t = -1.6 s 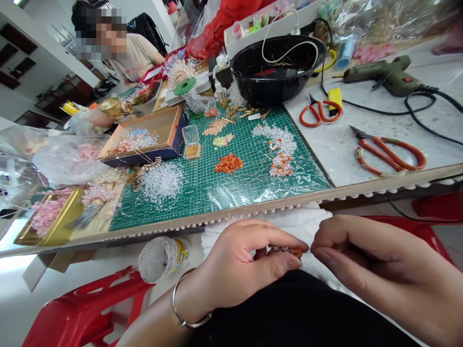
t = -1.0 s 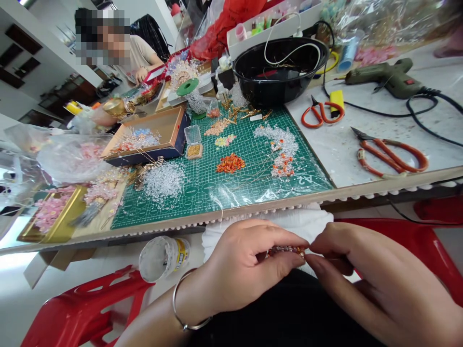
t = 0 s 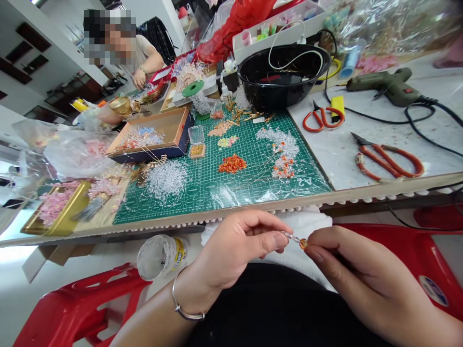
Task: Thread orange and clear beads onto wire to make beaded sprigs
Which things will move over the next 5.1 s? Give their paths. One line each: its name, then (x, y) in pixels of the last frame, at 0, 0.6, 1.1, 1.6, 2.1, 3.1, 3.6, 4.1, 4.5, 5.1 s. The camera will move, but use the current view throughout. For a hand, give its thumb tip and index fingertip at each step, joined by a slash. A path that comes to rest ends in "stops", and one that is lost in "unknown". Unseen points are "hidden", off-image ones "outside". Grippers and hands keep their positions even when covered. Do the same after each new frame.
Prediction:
beaded wire sprig: (297, 240) (292, 239) (290, 236) (288, 237) (286, 236) (286, 245) (289, 260) (287, 260) (294, 273) (297, 249)
left hand: (294, 240)/(291, 236) (290, 242)/(287, 235) (290, 235)/(290, 229) (289, 231)/(288, 229) (285, 229)/(287, 227) (295, 236)/(293, 241) (304, 252)/(296, 254) (306, 252)/(297, 253) (315, 263)/(297, 264) (296, 237)/(305, 245)
right hand: (307, 249)/(310, 264) (304, 247)/(307, 258) (290, 238)/(298, 258) (287, 239)/(293, 252) (282, 244)/(286, 257) (301, 236)/(284, 222) (306, 214)/(304, 222) (322, 259)/(290, 249) (302, 238)/(295, 242) (329, 218)/(318, 211)

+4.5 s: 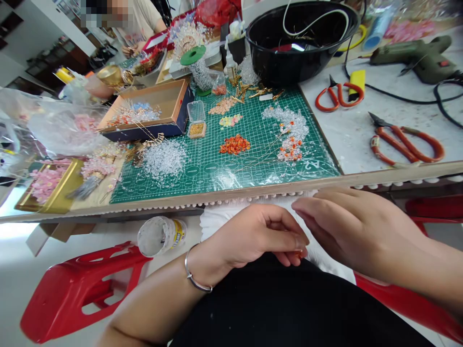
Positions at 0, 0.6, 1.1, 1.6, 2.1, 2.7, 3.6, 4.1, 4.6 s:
beaded wire sprig: (299, 253) (304, 230) (295, 242) (324, 248) hidden hidden (334, 229) (339, 239) (326, 243)
small clear bead: hidden hidden hidden hidden hidden hidden (312, 191) (317, 199) hidden
left hand: (326, 244)/(303, 244) (306, 218)/(312, 226) (301, 226)/(300, 231) (277, 229)/(274, 234) (269, 147)/(267, 160) (256, 116)/(258, 122) (316, 189)/(310, 191) (323, 197)/(314, 196) (312, 188)/(312, 193)
right hand: (309, 219)/(300, 224) (342, 199)/(330, 192) (299, 229)/(296, 241) (322, 243)/(309, 231) (314, 203)/(318, 223) (306, 206)/(312, 222) (343, 220)/(352, 241) (347, 224)/(360, 251) (315, 210)/(309, 226)

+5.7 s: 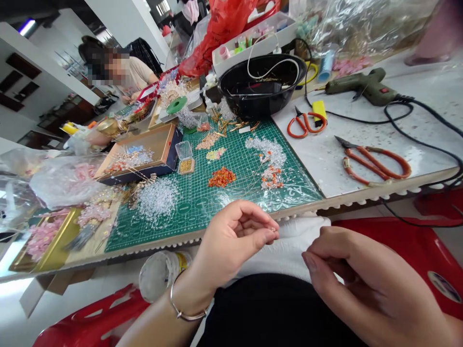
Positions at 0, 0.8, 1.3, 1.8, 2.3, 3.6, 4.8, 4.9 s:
small orange bead: hidden hidden hidden (210, 183) (254, 238) hidden hidden hidden
left hand: (281, 236)/(268, 227) (285, 267)/(287, 267) (244, 228)/(249, 226) (207, 186)/(211, 187) (252, 244)/(252, 242) (193, 176)/(201, 173) (202, 169)/(202, 172) (247, 220)/(242, 225)
right hand: (309, 258)/(314, 272) (306, 276)/(313, 298) (285, 260)/(290, 274) unknown

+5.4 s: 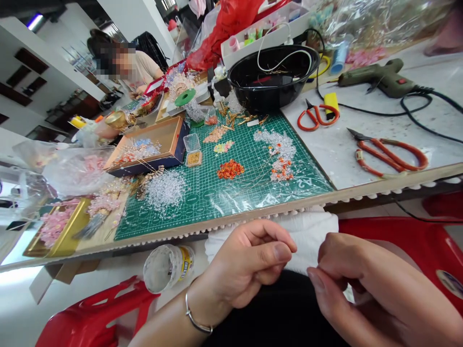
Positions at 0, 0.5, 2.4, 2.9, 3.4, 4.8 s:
beaded wire sprig: hidden hidden (289, 265) (267, 239) (274, 249) (278, 254)
left hand: (297, 251)/(288, 254) (300, 259)/(286, 254) (308, 258)/(318, 234) (294, 250)/(290, 238) (293, 258)/(295, 248) (293, 263)/(299, 255)

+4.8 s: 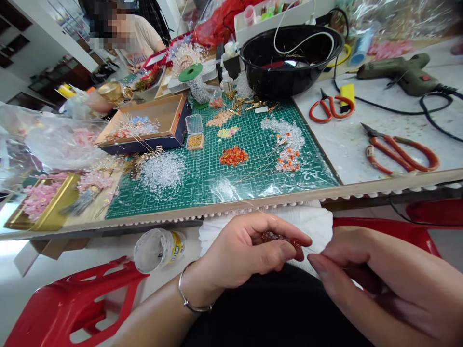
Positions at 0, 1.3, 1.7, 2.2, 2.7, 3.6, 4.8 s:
beaded wire sprig: (284, 241) (287, 243) (301, 237) (301, 232) (295, 232) (299, 238) (299, 240)
left hand: (301, 251)/(306, 244) (300, 251)/(297, 227) (301, 236)/(292, 230) (299, 231)/(286, 221) (294, 231)/(282, 224) (296, 237)/(282, 229) (300, 236)/(283, 226)
right hand: (315, 259)/(337, 284) (307, 255)/(313, 265) (314, 246)/(311, 249) (320, 238)/(317, 243) (320, 246)/(324, 258) (315, 245)/(321, 263) (302, 251)/(301, 242)

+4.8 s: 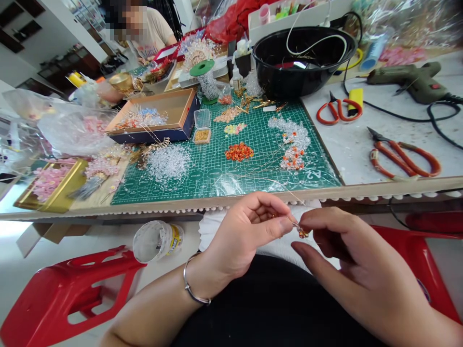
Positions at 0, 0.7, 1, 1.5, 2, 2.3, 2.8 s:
right hand: (301, 241)/(301, 231) (329, 249)/(326, 242) (334, 254)/(330, 256) (331, 247)/(330, 255) (324, 252)/(325, 259) (318, 244)/(318, 258) (334, 240)/(329, 248)

